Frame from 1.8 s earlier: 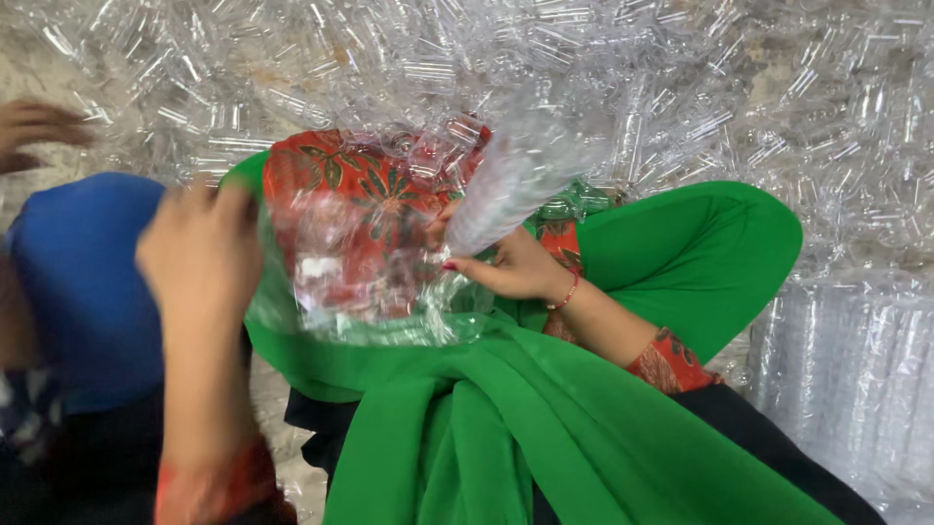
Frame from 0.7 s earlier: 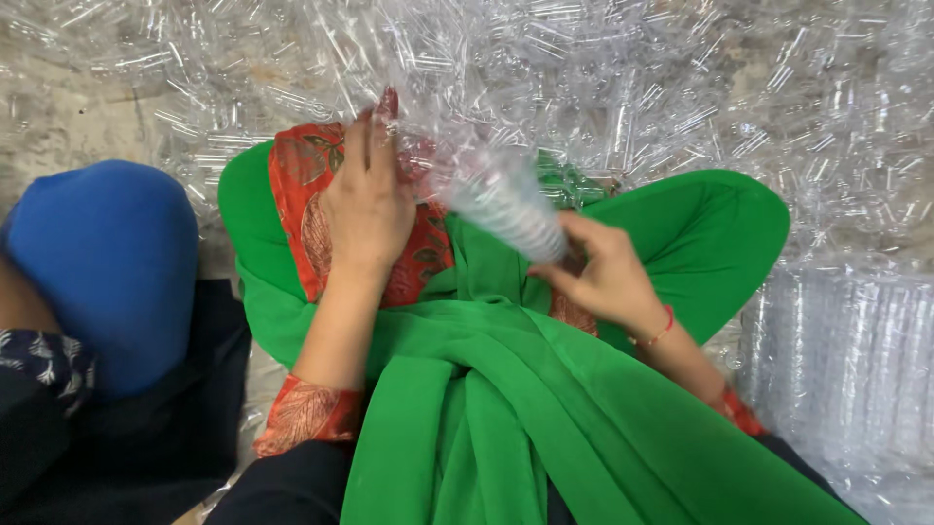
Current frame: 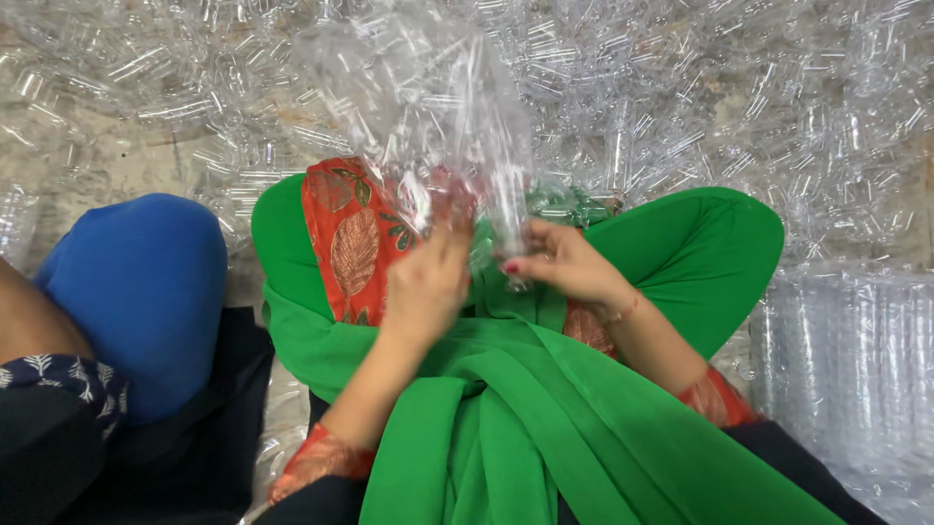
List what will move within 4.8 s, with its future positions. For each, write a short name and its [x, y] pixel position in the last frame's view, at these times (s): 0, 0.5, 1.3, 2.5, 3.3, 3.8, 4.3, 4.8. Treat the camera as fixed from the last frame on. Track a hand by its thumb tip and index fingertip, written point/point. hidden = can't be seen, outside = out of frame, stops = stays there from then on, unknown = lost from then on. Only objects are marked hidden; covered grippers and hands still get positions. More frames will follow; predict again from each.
clear plastic bag: [423, 117] [425, 163] [439, 161] [330, 158] [420, 194] [425, 258] [425, 237] [422, 204]
stack of clear plastic cups: [496, 168] [444, 139] [440, 112] hidden hidden hidden [441, 155] [457, 165]
left hand: [453, 259]/[462, 199] [485, 289]/[502, 251] [520, 295]/[546, 267] [289, 161]/outside [406, 203]/[390, 74] [401, 323]/[430, 293] [374, 345]/[385, 336] [463, 295]/[458, 230]
right hand: [513, 268]/[501, 238] [487, 251]/[501, 195] [482, 191]/[489, 142] [363, 182]/[343, 134] [435, 178]/[419, 137] [417, 216]/[402, 184] [486, 269]/[466, 231] [485, 299]/[472, 291]

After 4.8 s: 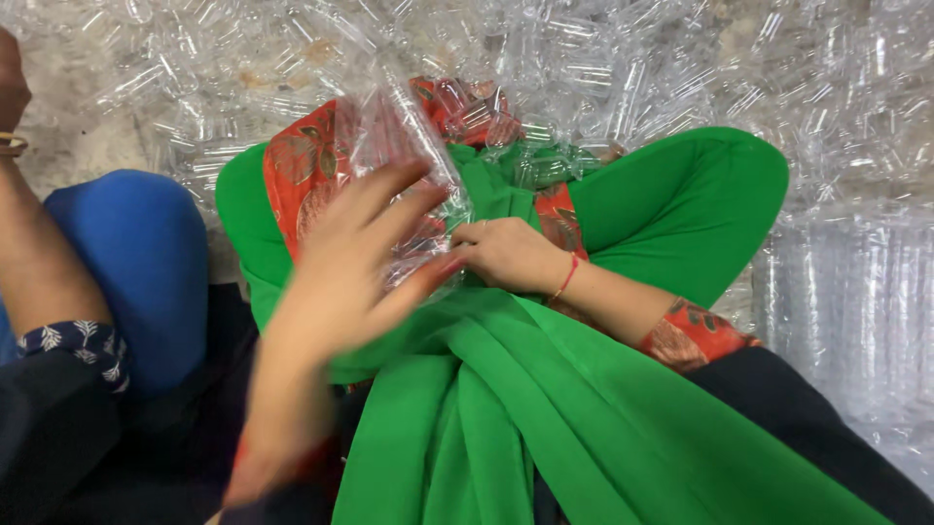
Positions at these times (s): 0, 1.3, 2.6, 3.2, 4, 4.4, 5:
clear plastic bag: [401, 168] [426, 212] stops
stack of clear plastic cups: hidden [433, 89] [454, 105] [447, 100] [431, 88] [437, 89] [451, 112]
left hand: [434, 271]/[424, 201] [442, 99]/[438, 65] [426, 54]/[461, 62] [444, 64]/[455, 55] [414, 47]/[445, 41] [428, 57]/[435, 38] [439, 80]/[480, 51]
right hand: [472, 267]/[457, 259] [483, 97]/[483, 52] [484, 147]/[480, 115] [507, 106]/[497, 78] [485, 90]/[479, 76] [488, 86]/[495, 62] [513, 76]/[499, 98]

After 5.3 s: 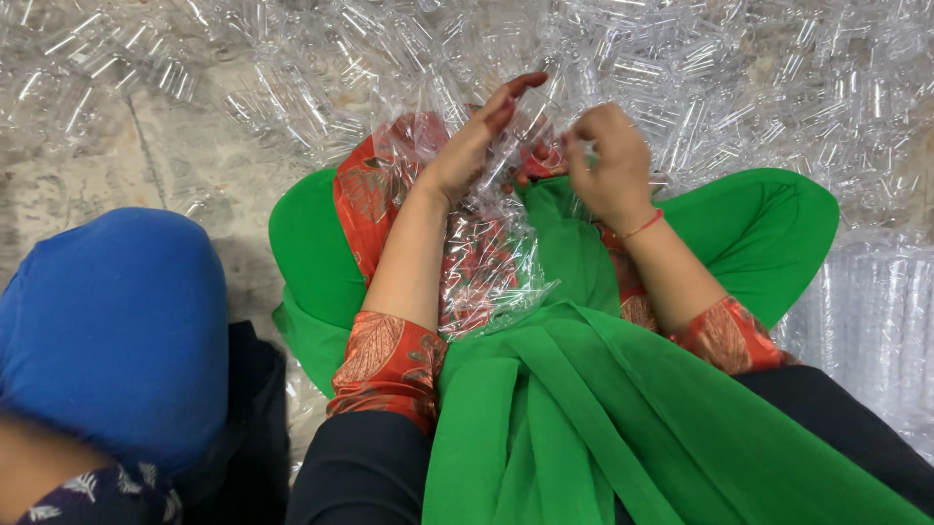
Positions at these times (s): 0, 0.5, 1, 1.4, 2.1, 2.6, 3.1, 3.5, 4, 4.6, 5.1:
stack of clear plastic cups: [514, 139] [520, 132] [482, 75] [498, 72] [513, 62] [518, 81] [506, 54] [518, 55] [520, 65] [537, 66] [580, 89]
left hand: [512, 102]/[542, 80] [527, 125]/[537, 69] [483, 80]/[461, 32] [488, 85]/[477, 46] [531, 111]/[498, 81] [532, 131]/[505, 86] [520, 105]/[485, 73] [530, 107]/[487, 74] [524, 117]/[493, 79] [530, 118]/[499, 82] [522, 150]/[516, 96]
right hand: [561, 147]/[565, 138] [599, 121]/[599, 111] [545, 128]/[535, 116] [532, 109]/[538, 102] [557, 83]/[572, 32] [606, 67]/[586, 21] [524, 117]/[514, 91] [607, 64]/[600, 52] [639, 39]/[628, 30] [590, 72]/[608, 23] [678, 57]/[678, 15]

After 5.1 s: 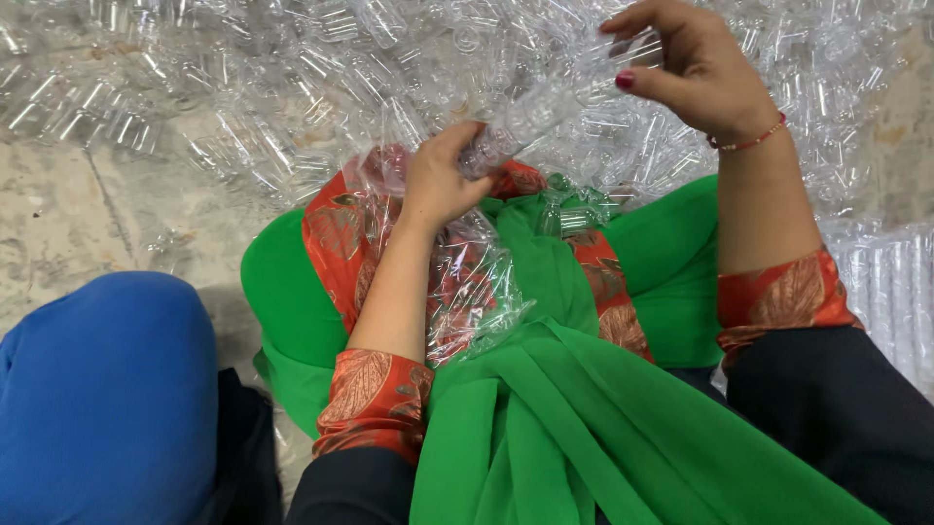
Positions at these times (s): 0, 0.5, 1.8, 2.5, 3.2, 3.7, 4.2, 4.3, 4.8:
clear plastic bag: [464, 270] [464, 270] [464, 270] [463, 273] [450, 266] [454, 242] [461, 237] [470, 243] [479, 249]
stack of clear plastic cups: [540, 114] [546, 105] [530, 119] [654, 268] [596, 318] [470, 221] [448, 200] [452, 198] [463, 194]
left hand: [491, 174]/[479, 123] [502, 173]/[483, 126] [482, 181]/[479, 127] [467, 303]/[455, 290] [450, 345]/[461, 296] [513, 372]/[550, 306] [518, 389]/[567, 350] [520, 395]/[541, 369] [508, 393]/[521, 372]
right hand: [628, 79]/[623, 41] [642, 61]/[629, 18] [508, 210]/[523, 182] [604, 346]/[591, 304] [661, 329]/[651, 289] [522, 296]/[498, 258] [477, 270]/[449, 238] [478, 270]/[451, 235] [565, 366]/[544, 339]

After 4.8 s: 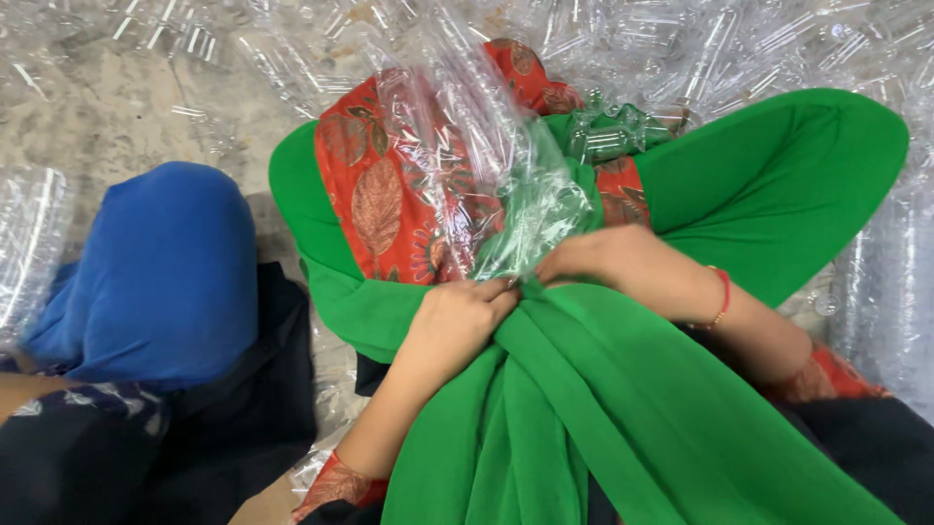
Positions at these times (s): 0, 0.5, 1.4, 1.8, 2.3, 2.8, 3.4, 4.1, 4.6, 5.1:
clear plastic bag: [482, 160] [496, 191] stops
stack of clear plastic cups: hidden hidden [509, 104] [538, 93] [526, 76] [567, 76] [552, 54] [517, 2] [584, 17] [532, 1]
left hand: [498, 310]/[515, 291] [522, 220]/[519, 173] [497, 46]/[535, 45] [554, 116]/[548, 20] [508, 40]/outside [556, 135]/[577, 30] [561, 90]/[556, 27] [540, 45]/[514, 2] [557, 85]/[537, 29] [543, 64]/[523, 23]
right hand: [558, 290]/[542, 262] [620, 102]/[630, 72] outside [575, 69]/[564, 63] [582, 87]/[588, 74] [633, 22]/[621, 42] outside [568, 34]/[571, 1] outside outside

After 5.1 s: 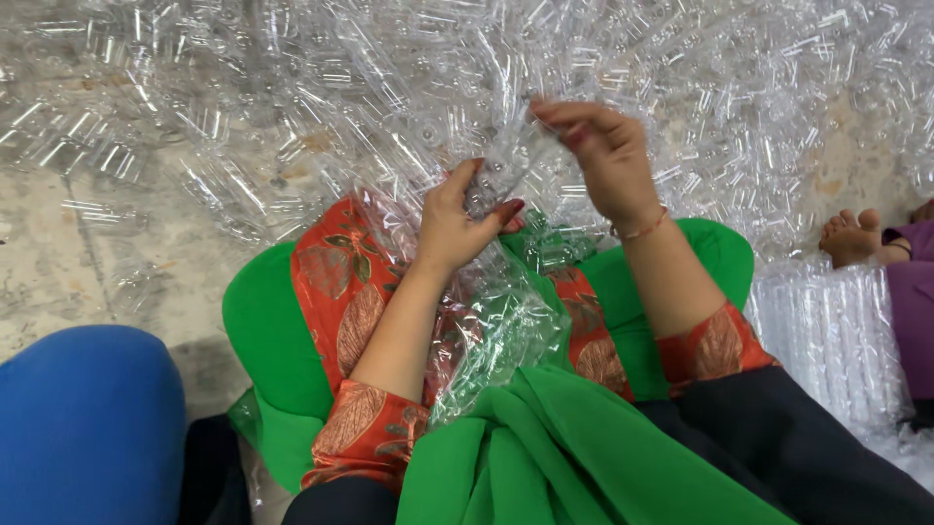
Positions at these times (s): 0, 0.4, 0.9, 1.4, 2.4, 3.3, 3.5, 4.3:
clear plastic bag: [479, 314] [479, 314] [479, 314] [479, 314] [479, 314] [479, 314] [479, 314] [454, 264]
stack of clear plastic cups: [511, 157] [470, 138] [518, 145] [550, 163] [495, 131] [527, 96] [527, 132] [612, 343]
left hand: [520, 205]/[495, 169] [506, 177]/[469, 145] [514, 194]/[485, 160] [527, 227]/[507, 179] [502, 186]/[466, 153] [506, 198]/[486, 164] [522, 215]/[498, 155] [476, 380]/[487, 376]
right hand: [582, 124]/[572, 129] [501, 87]/[496, 40] [641, 89]/[603, 52] [616, 139]/[620, 131] [515, 110]/[529, 63] [548, 186]/[591, 99] [508, 256]/[517, 200] [689, 357]/[663, 314]

